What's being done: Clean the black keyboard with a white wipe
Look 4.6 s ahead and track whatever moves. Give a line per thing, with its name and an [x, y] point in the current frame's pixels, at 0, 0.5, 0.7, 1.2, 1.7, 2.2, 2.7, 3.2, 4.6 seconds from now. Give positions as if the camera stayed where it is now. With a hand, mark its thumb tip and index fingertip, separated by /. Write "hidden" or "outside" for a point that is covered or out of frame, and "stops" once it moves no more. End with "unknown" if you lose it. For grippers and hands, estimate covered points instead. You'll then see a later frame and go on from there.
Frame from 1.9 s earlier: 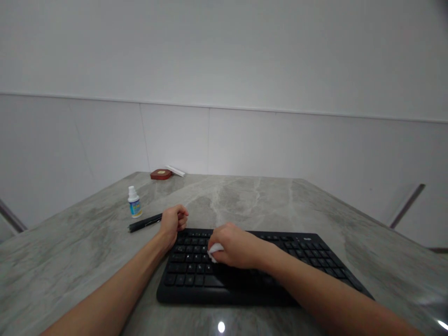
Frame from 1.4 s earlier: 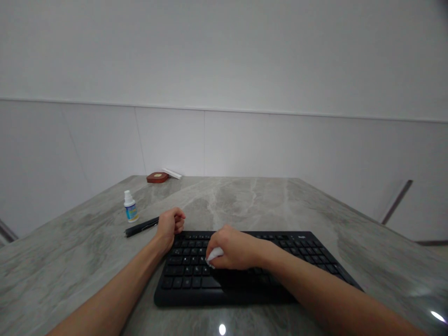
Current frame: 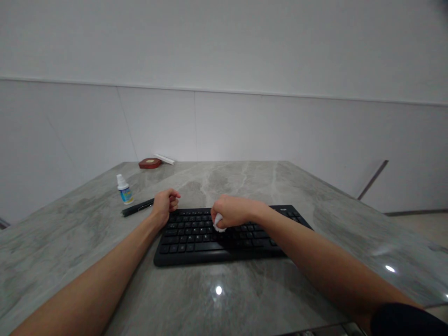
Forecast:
white wipe: [219, 223] [223, 228] [233, 227] [231, 223] [234, 229] [245, 232] [250, 228] [257, 224] [289, 228]
right hand: [221, 227]/[215, 225] [227, 233]/[221, 234] [234, 231]/[228, 230] [234, 227]/[229, 227] [238, 234]/[234, 233] [248, 237]/[245, 235] [252, 233]/[247, 230] [257, 227]/[252, 229] [288, 232]/[283, 231]

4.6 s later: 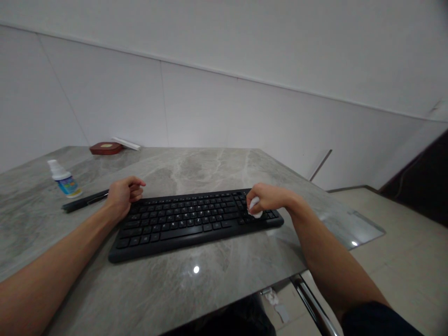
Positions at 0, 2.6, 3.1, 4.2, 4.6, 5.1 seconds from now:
white wipe: [255, 207] hidden [213, 195] [153, 192] [133, 217] [130, 220]
left hand: [143, 182]/[138, 184] [153, 197]/[126, 214] [169, 198]/[162, 191] [151, 195]/[158, 191] [136, 221]/[138, 221] [131, 226]/[128, 229]
right hand: [254, 211]/[250, 211] [259, 175]/[265, 178] [213, 197]/[209, 186] [194, 217]/[187, 204] [196, 220]/[186, 213] [197, 221]/[186, 215]

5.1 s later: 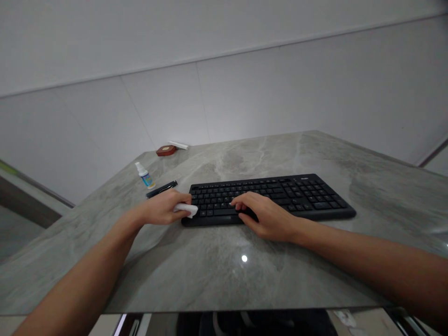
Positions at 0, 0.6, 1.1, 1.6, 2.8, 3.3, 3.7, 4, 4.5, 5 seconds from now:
left hand: [188, 214]/[186, 216] [186, 215]/[183, 216] [186, 215]/[181, 216] [187, 216]/[183, 216] [186, 214]/[182, 215] [181, 219]/[175, 219] [187, 215]/[185, 216] [185, 216]/[182, 217] [189, 213]/[190, 214] [188, 216]/[191, 219]

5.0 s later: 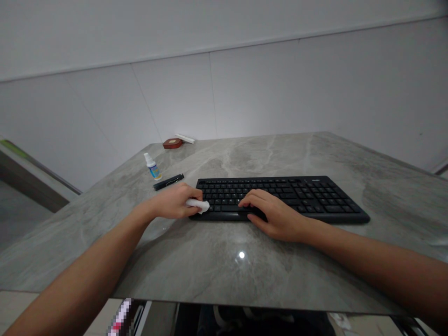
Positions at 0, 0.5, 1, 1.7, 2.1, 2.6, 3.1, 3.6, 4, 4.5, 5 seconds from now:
left hand: [196, 209]/[198, 212] [200, 209]/[210, 209] [194, 202]/[203, 199] [203, 207]/[203, 206] [204, 208]/[201, 210] [204, 211]/[204, 215] [212, 211]/[210, 213] [212, 208]/[210, 210] [214, 207]/[212, 209] [215, 208]/[213, 208] [209, 207]/[204, 209]

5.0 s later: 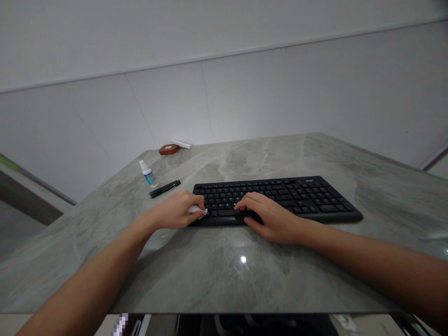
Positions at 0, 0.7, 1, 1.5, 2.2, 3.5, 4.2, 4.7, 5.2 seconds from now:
white wipe: [197, 210] [197, 210] [186, 209] [186, 213] [189, 209] [194, 212] [198, 210] [199, 212] [211, 213]
left hand: [206, 212]/[201, 215] [206, 215]/[203, 217] [196, 214]/[191, 217] [195, 213]/[190, 217] [197, 214]/[193, 217] [201, 217]/[199, 219] [207, 214]/[205, 217] [205, 214]/[204, 216] [217, 214]/[216, 215]

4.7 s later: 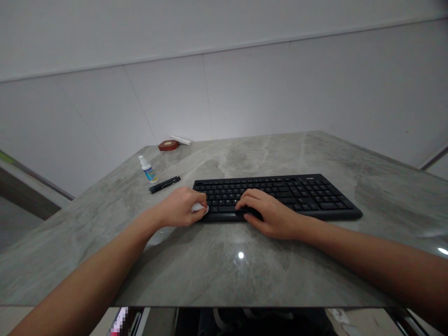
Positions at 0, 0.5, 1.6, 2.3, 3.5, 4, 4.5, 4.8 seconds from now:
white wipe: [199, 208] [211, 209] [220, 206] [224, 209] [229, 206] [224, 208] [227, 215] [231, 219]
left hand: [205, 210]/[204, 212] [217, 210]/[216, 211] [212, 206]/[223, 202] [218, 212]/[227, 212] [208, 204]/[220, 216] [206, 204]/[215, 216] [207, 204]/[228, 212] [204, 210]/[222, 219]
right hand: [248, 215]/[237, 211] [248, 215]/[237, 212] [249, 212]/[238, 209] [245, 219]/[236, 218] [244, 218]/[232, 213] [239, 231]/[225, 221] [235, 243]/[220, 216] [235, 243]/[224, 222]

